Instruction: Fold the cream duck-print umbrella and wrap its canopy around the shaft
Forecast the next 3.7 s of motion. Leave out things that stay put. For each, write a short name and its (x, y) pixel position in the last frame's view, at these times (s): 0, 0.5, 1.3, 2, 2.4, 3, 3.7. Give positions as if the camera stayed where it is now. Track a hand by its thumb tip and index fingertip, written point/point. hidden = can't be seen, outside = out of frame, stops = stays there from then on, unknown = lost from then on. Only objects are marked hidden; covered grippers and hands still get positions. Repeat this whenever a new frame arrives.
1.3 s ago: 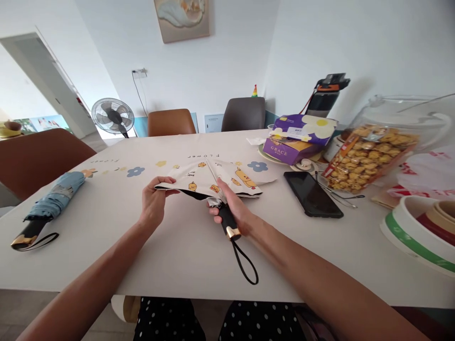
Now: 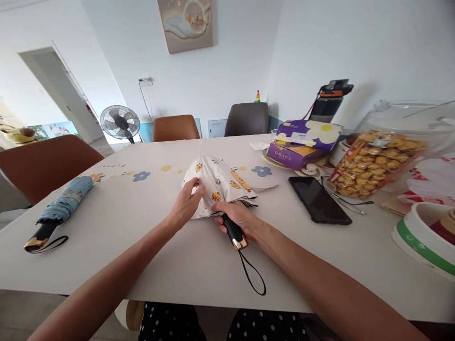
cream duck-print folding umbrella: (219, 189) (220, 192) (214, 191) (218, 202) (218, 204) (220, 196) (221, 184)
left hand: (202, 186)/(203, 184) (209, 167)/(212, 171) (200, 166)/(208, 168) (242, 188)/(250, 190) (240, 186)/(246, 187) (197, 171)/(197, 166) (180, 191)/(184, 185)
right hand: (211, 208)/(217, 209) (211, 210)/(217, 212) (203, 212)/(205, 213) (203, 211)/(206, 213) (203, 217)/(207, 216) (204, 211)/(208, 213) (227, 181)/(224, 194)

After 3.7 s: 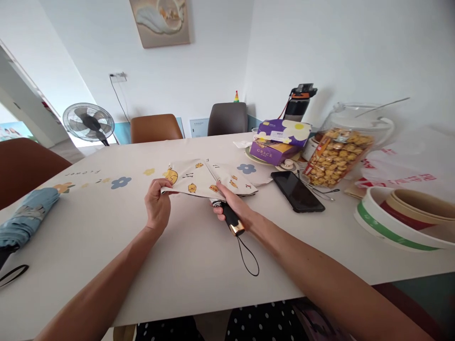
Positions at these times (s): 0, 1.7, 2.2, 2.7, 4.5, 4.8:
cream duck-print folding umbrella: (210, 185) (212, 192) (205, 187) (203, 190) (202, 187) (211, 194)
left hand: (168, 195)/(171, 189) (197, 163)/(203, 170) (192, 158)/(197, 162) (193, 161)/(192, 166) unknown
right hand: (216, 181)/(213, 194) (206, 203)/(212, 211) (201, 198)/(195, 205) (202, 197)/(207, 214) (201, 195)/(204, 212) (200, 197)/(204, 211)

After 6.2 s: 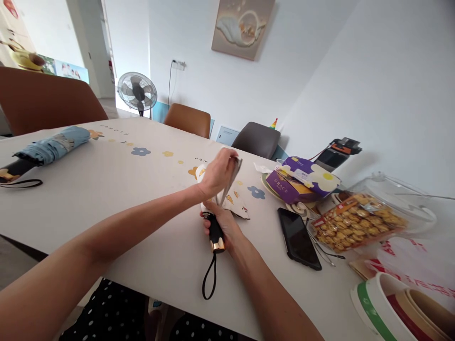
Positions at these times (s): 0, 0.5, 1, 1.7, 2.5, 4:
cream duck-print folding umbrella: (219, 197) (217, 193) (218, 185) (221, 188) (212, 195) (214, 201)
left hand: (231, 160)/(238, 160) (186, 167)/(193, 167) (185, 164)/(192, 165) (181, 178)/(184, 185) (210, 176)/(207, 175) (226, 186)/(235, 184)
right hand: (204, 201)/(205, 208) (219, 190)/(209, 202) (221, 188)/(216, 204) (217, 196)/(220, 203) (196, 209)/(202, 211) (199, 200)/(199, 208)

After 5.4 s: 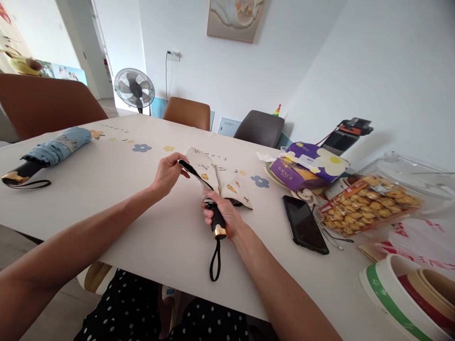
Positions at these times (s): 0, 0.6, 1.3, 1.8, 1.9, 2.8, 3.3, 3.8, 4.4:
cream duck-print folding umbrella: (215, 185) (219, 179) (206, 190) (204, 185) (204, 185) (215, 182) (211, 182) (218, 188) (214, 187)
left hand: (183, 167)/(188, 165) (181, 176)/(191, 178) (192, 153)/(196, 159) (184, 151)/(181, 163) (185, 152)/(181, 164) (216, 162)/(219, 169) (212, 164)/(215, 175) (221, 173)/(217, 177) (218, 172)/(215, 175)
right hand: (205, 188)/(207, 197) (216, 184)/(217, 197) (199, 204)/(206, 211) (202, 199)/(208, 209) (202, 199)/(208, 209) (203, 198)/(209, 208) (196, 195)/(195, 198) (199, 195)/(205, 198) (202, 187)/(197, 192)

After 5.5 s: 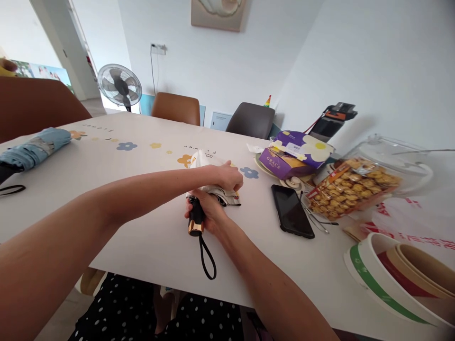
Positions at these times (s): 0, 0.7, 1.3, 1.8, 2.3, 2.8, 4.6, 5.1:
cream duck-print folding umbrella: (206, 188) (202, 177) (199, 176) (203, 174) (207, 177) (206, 179) (189, 181) (216, 174)
left hand: (227, 186)/(235, 189) (181, 155)/(186, 149) (157, 167)/(162, 164) (150, 173)/(158, 174) (204, 167)/(207, 156) (189, 153)/(192, 151) (177, 138)/(183, 146) (209, 159)/(211, 163)
right hand: (188, 190)/(192, 192) (188, 186)/(191, 191) (204, 171)/(198, 187) (199, 184)/(203, 190) (195, 187)/(197, 193) (194, 185)/(198, 191) (177, 196)/(182, 205) (194, 183)/(197, 192)

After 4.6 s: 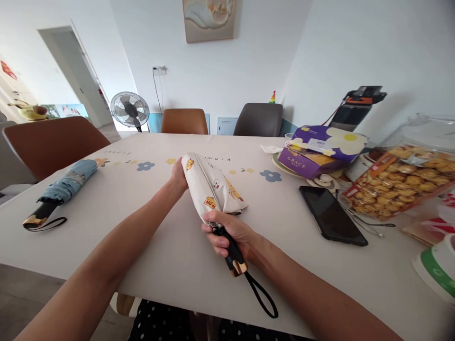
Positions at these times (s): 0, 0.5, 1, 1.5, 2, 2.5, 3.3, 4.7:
cream duck-print folding umbrella: (212, 196) (239, 186) (234, 186) (243, 193) (240, 192) (235, 188) stops
left hand: (193, 153)/(200, 160) (229, 171)/(230, 174) (233, 172)/(235, 179) (237, 173)/(241, 167) (263, 182)/(270, 189) (194, 170)/(201, 165) (185, 182)/(190, 183) (227, 160)/(226, 162)
right hand: (205, 215)/(211, 225) (218, 199)/(223, 207) (214, 200)/(211, 200) (217, 203)/(221, 206) (218, 204)/(222, 205) (218, 197)/(222, 201) (229, 190)/(231, 196) (222, 201)/(225, 204)

